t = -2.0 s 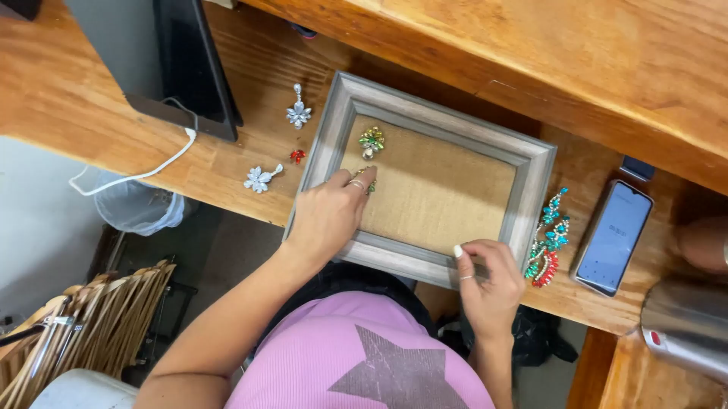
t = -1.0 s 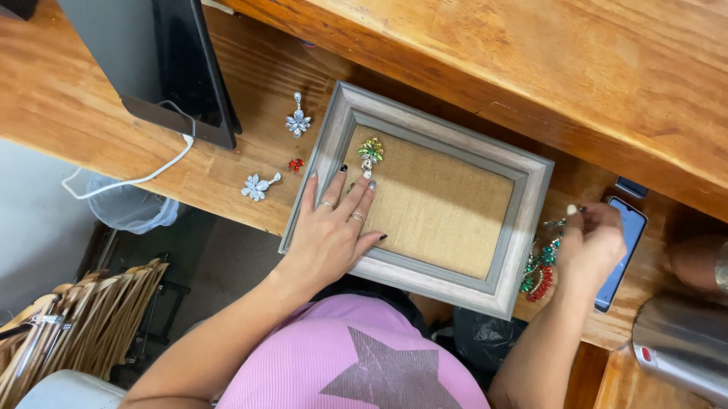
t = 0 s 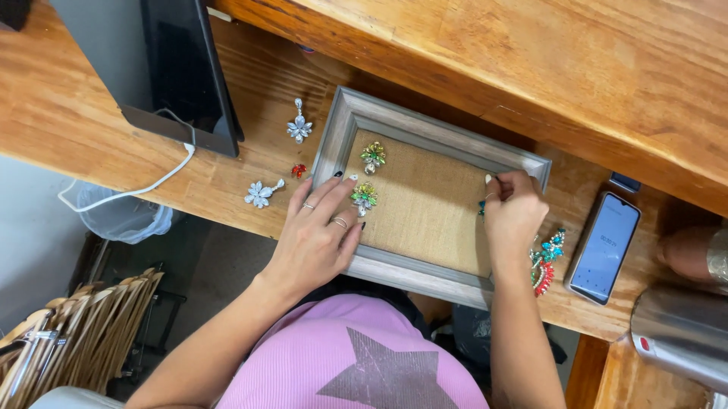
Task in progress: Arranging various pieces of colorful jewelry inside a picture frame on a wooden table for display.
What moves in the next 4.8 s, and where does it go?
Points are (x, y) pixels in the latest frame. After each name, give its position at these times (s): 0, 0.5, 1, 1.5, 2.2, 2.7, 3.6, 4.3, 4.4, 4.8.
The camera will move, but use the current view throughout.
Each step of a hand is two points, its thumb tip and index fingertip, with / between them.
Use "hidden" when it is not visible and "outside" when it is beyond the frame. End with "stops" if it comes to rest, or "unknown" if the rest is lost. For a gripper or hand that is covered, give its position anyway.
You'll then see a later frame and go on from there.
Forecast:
teal drop earring: (553, 247) (553, 247) (553, 247) (527, 262) (492, 282) (473, 247) stops
left hand: (361, 222)/(357, 216) (372, 231)/(367, 221) (370, 237)/(364, 231) (369, 238)/(367, 233) (371, 243)/(369, 234) (375, 248)/(372, 241) (368, 246)/(367, 239) (279, 187)/(292, 181) (289, 174)/(294, 171) (290, 169)/(293, 166)
right hand: (497, 184)/(498, 181) (465, 189)/(489, 180) (550, 223)/(567, 218) (559, 225)/(567, 230) (511, 271)/(524, 263) (471, 218)/(483, 220) (480, 225)/(493, 223) (455, 267)/(466, 235) (460, 266)/(474, 233) (471, 264)/(470, 250)

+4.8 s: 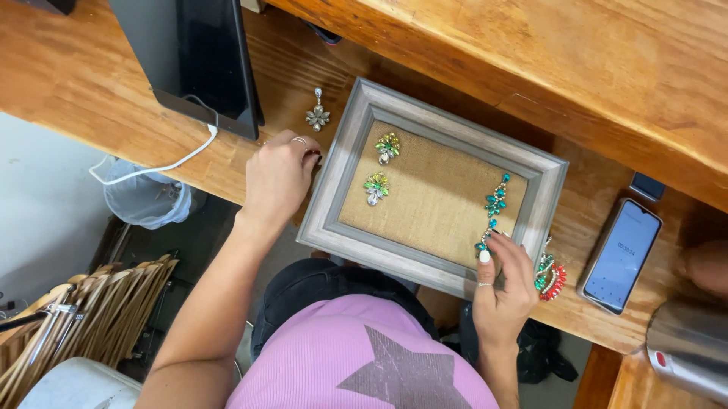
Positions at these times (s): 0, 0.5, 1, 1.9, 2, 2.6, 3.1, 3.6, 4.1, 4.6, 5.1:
curved red ear cuff: (554, 283) (554, 283) (554, 283) (576, 275) (554, 253) (457, 171) (451, 170) stops
silver flower earring: (282, 175) (282, 175) (282, 175) (282, 175) (282, 175) (282, 175) (282, 175) (282, 175) (289, 173) (295, 172) (314, 183)
left hand: (312, 153)/(316, 151) (421, 154)/(437, 158) (411, 146)/(419, 154) (425, 211)/(436, 158) (432, 216)/(436, 159) (425, 221)/(426, 160) (413, 238)/(416, 173) (415, 252)/(428, 201) (329, 184)/(332, 170) (300, 176)/(290, 158) (321, 179)/(315, 162)
right hand: (487, 255)/(487, 241) (500, 256)/(497, 246) (583, 277)/(589, 267) (586, 272)/(608, 264) (565, 250)/(588, 240) (464, 163)/(472, 156) (458, 164)/(461, 157) (459, 165)/(464, 156) (463, 187)/(475, 167) (480, 215)/(483, 206) (492, 232)/(495, 225)

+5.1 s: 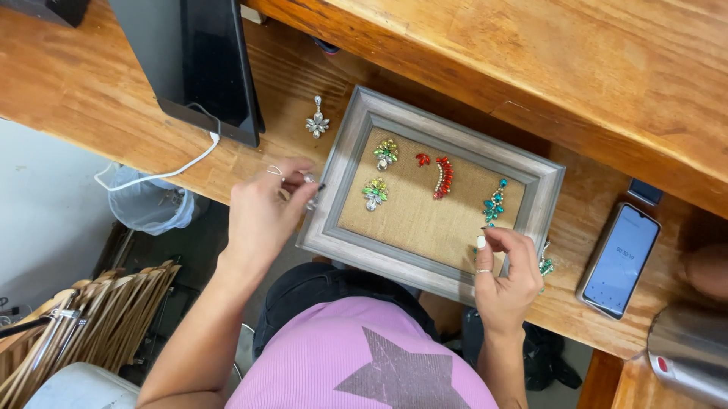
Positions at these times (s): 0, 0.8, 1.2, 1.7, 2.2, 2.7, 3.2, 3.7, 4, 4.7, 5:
silver flower earring: (309, 191) (410, 218) (413, 216) (412, 206) stops
silver flower earring: (317, 120) (317, 120) (317, 120) (317, 120) (317, 120) (317, 120) (328, 128) (339, 137) (409, 213) (439, 219) (446, 214)
left hand: (316, 187)/(311, 169) (408, 199)/(403, 197) (405, 197)/(397, 201) (417, 227)/(411, 191) (417, 231)/(402, 183) (417, 241)/(406, 186) (307, 125)/(322, 87) (322, 110)/(330, 100) (407, 192)/(411, 182) (422, 205)/(421, 196) (432, 216)/(429, 187)
right hand: (486, 238)/(489, 231) (497, 261)/(499, 252) (534, 260)/(537, 252) (555, 262)/(562, 256) (537, 257)/(543, 248) (521, 250)/(527, 243) (512, 256)/(515, 248) (513, 262)/(517, 257) (506, 260)/(509, 253) (554, 248)/(562, 245) (544, 246)/(552, 244)

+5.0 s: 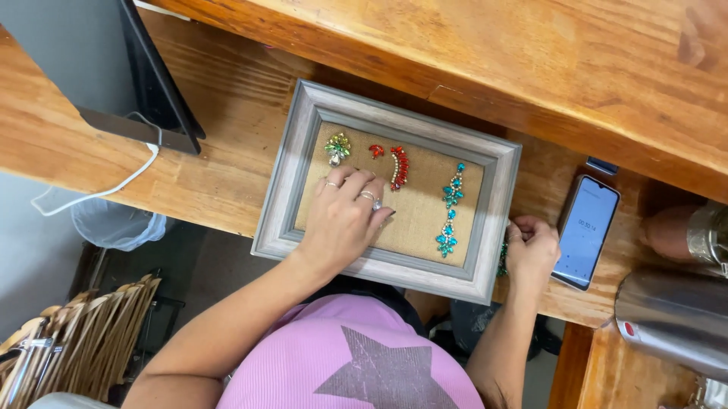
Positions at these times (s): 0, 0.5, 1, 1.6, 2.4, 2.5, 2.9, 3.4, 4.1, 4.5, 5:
green fan earring: (504, 250) (522, 259) (421, 239) (423, 196) (424, 189) (422, 189) (434, 187) (423, 191) (427, 197) stops
left hand: (390, 208)/(383, 179) (384, 238)/(383, 200) (386, 233)/(385, 197) (417, 277)/(428, 230) (431, 281)/(431, 223) (434, 281)/(431, 223) (432, 242)/(435, 200) (430, 233)/(434, 189) (417, 253)/(426, 207) (420, 269)/(421, 215) (428, 262)/(430, 211)
right hand: (512, 225)/(519, 222) (553, 240)/(566, 246) (438, 214)/(445, 211) (441, 176)/(444, 174) (426, 163)/(434, 163) (426, 164)/(433, 164) (480, 188)/(479, 178) (537, 253)/(541, 248) (522, 258)/(528, 261) (515, 255)/(521, 256) (520, 245)/(525, 247)

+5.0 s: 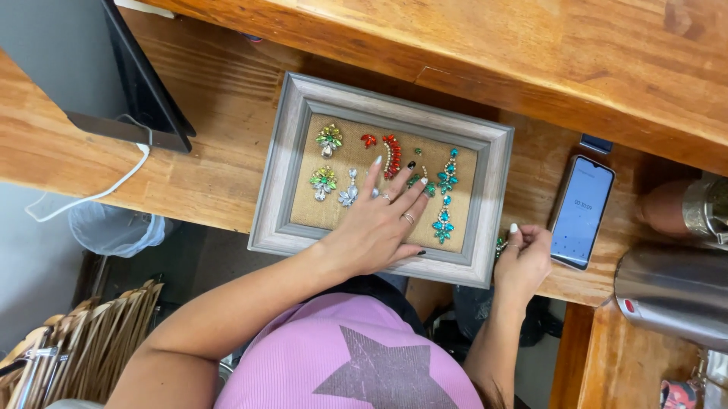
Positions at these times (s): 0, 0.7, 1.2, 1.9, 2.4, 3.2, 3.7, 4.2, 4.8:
green fan earring: (500, 244) (419, 238) (403, 221) (409, 225) stops
left hand: (425, 250)/(425, 199) (390, 235)/(396, 232) (398, 258)/(409, 237) (406, 273)/(415, 246) (406, 272)/(415, 245) (393, 262)/(402, 245) (374, 242)/(381, 235) (370, 208)/(377, 201) (397, 148)/(405, 146)
right hand: (517, 229)/(522, 231) (436, 216)/(441, 210) (420, 204)/(420, 199) (426, 201)/(425, 198) (428, 201)/(426, 198) (434, 196)/(433, 183) (430, 205)/(425, 195) (427, 199)/(439, 191) (420, 196)/(434, 182)

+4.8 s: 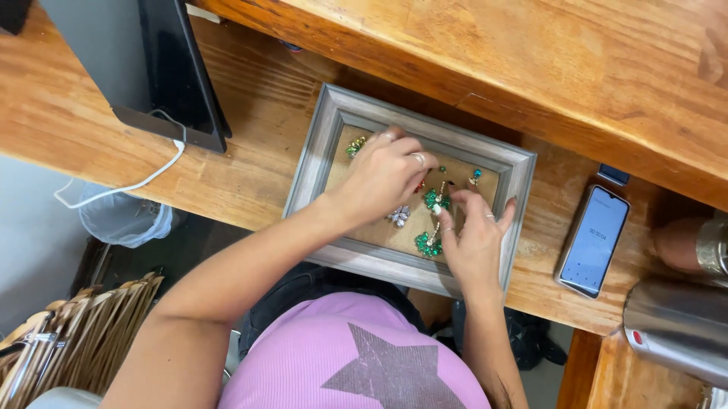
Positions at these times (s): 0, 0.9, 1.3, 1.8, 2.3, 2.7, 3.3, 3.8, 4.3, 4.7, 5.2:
green fan earring: (437, 200) (437, 200) (435, 197) (437, 198) (446, 198) (450, 200) (448, 207) (452, 211) (467, 249) (469, 258) (467, 260)
small green stud: (442, 169) (443, 170) (443, 172) (452, 169) (442, 184) (446, 191) (448, 197) (450, 202) (468, 238) (471, 247) (470, 251)
left hand: (424, 164)/(431, 163) (441, 165)/(445, 169) (440, 168)/(447, 170) (446, 164)/(454, 165) (437, 187)/(446, 181) (438, 191)/(450, 189) (437, 193)/(449, 191) (440, 199)/(449, 198) (461, 239)/(470, 235) (464, 250)/(471, 245) (455, 256)/(468, 254)
right hand: (438, 212)/(454, 199) (447, 203)/(455, 200) (443, 196)/(447, 192) (446, 193)/(450, 189) (456, 196)/(455, 195) (459, 198)/(457, 200) (457, 204)/(457, 205) (461, 208)/(460, 210) (481, 249)/(478, 245) (482, 260)/(478, 256) (477, 263)/(476, 257)

